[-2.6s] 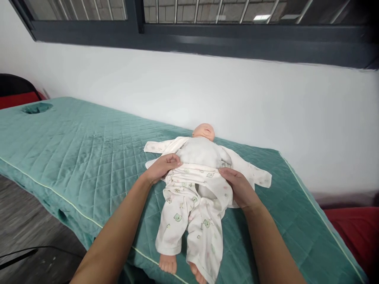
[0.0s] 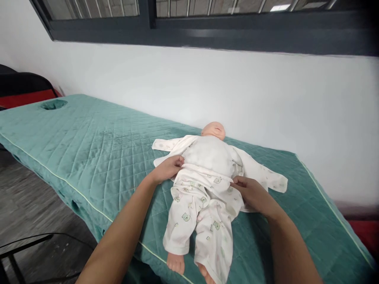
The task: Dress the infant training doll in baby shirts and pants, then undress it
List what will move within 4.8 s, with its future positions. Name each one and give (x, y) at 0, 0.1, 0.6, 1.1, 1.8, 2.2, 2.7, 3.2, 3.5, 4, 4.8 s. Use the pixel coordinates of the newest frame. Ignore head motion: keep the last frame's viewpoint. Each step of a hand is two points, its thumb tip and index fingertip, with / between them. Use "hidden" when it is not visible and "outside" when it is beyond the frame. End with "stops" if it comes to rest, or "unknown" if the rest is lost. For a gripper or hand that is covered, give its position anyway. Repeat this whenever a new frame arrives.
white printed baby pants: (203, 207) (202, 207) (201, 209) (211, 208) (206, 207) (205, 207) (203, 207) (205, 205) (205, 205) (205, 206) (206, 209)
left hand: (185, 170)/(183, 166) (185, 171)/(183, 166) (188, 173)/(187, 166) (194, 173)/(198, 162) stops
right hand: (227, 183)/(235, 190) (228, 182)/(236, 189) (226, 182)/(230, 181) (236, 178)/(237, 180) (229, 181)/(223, 179) (227, 183)/(222, 182) (227, 179)/(227, 178) (225, 178)/(224, 169) (226, 176)/(224, 170) (227, 180)/(229, 175) (224, 179)/(228, 176)

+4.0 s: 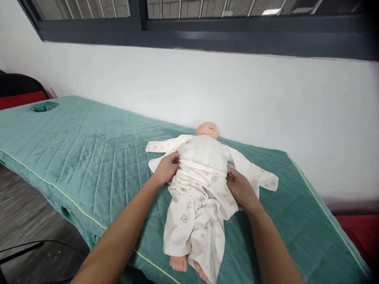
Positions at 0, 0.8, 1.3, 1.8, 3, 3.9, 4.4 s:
left hand: (181, 166)/(183, 163) (189, 169)/(188, 167) (195, 145)/(190, 149) (186, 148)/(183, 152) (182, 155)/(183, 156) (183, 165)/(186, 161) (184, 163)/(185, 162)
right hand: (220, 180)/(222, 175) (216, 179)/(220, 176) (216, 154)/(221, 159) (225, 158)/(226, 160) (221, 170)/(220, 169) (223, 172)/(222, 170) (221, 171)/(216, 168)

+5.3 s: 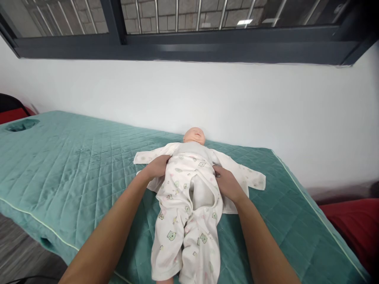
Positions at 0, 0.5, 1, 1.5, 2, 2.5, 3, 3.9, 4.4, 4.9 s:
right hand: (212, 175)/(209, 176) (213, 176)/(211, 178) (214, 176)/(208, 175) (209, 173)/(204, 170) (208, 175)/(203, 173) (209, 173)/(205, 174) (211, 171)/(207, 173) (202, 163)/(203, 160) (197, 153)/(202, 158) (196, 148)/(199, 151)

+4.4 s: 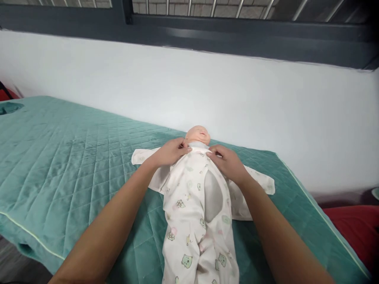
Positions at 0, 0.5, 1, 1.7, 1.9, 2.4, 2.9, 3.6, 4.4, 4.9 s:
white printed baby pants: (197, 215) (195, 209) (194, 206) (194, 204) (194, 204) (195, 204) (194, 207) (190, 223) (194, 230) (192, 235)
left hand: (192, 148)/(186, 151) (190, 145)/(187, 147) (183, 148)/(179, 152) (181, 144)/(180, 147) (180, 148)/(179, 151) (174, 153)/(175, 156) (171, 153)/(176, 150) outside outside outside
right hand: (208, 152)/(213, 158) (206, 147)/(208, 150) (213, 156)/(215, 163) (212, 149)/(212, 151) (213, 150)/(206, 148) (213, 151)/(206, 148) (212, 152)/(209, 146) (198, 255)/(193, 248) outside outside

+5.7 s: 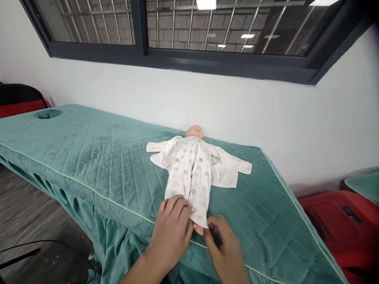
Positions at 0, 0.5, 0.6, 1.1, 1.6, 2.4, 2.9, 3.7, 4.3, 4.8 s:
left hand: (188, 217)/(195, 212) (184, 227)/(185, 211) (181, 226)/(185, 215) (174, 222)/(173, 220) (163, 213)/(165, 205) (182, 170)/(187, 169) (184, 168)/(184, 168) (170, 177)/(171, 180) (161, 161)/(162, 159) (155, 153)/(154, 156)
right hand: (207, 226)/(204, 228) (203, 233)/(201, 215) (195, 231)/(190, 212) (187, 221)/(181, 220) (210, 212)/(207, 202) (207, 179)/(201, 180) (213, 186)/(202, 186) (214, 187)/(207, 186) (224, 179)/(220, 177) (237, 173)/(241, 178)

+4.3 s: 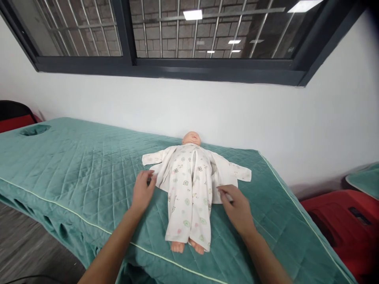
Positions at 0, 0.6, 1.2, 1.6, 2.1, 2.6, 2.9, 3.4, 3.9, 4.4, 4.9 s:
white long-sleeved baby shirt: (221, 171) (224, 174) (209, 162) (195, 162) (195, 175) (195, 177) stops
left hand: (155, 175)/(156, 172) (148, 167)/(147, 169) (156, 156)/(157, 159) (191, 183)/(195, 183) (186, 140)/(188, 141) (191, 141)/(194, 143) (191, 140)/(193, 141) (192, 143)/(195, 142) (193, 142)/(195, 137) (190, 145)/(194, 141) (190, 145)/(196, 143)
right hand: (223, 192)/(218, 189) (236, 183)/(241, 189) (203, 173)/(208, 173) (199, 180)/(197, 182) (202, 144)/(203, 148) (200, 146)/(200, 149) (199, 143)/(199, 146) (195, 142)/(194, 142) (193, 146)/(193, 144) (192, 146)/(192, 142) (199, 143)/(197, 142)

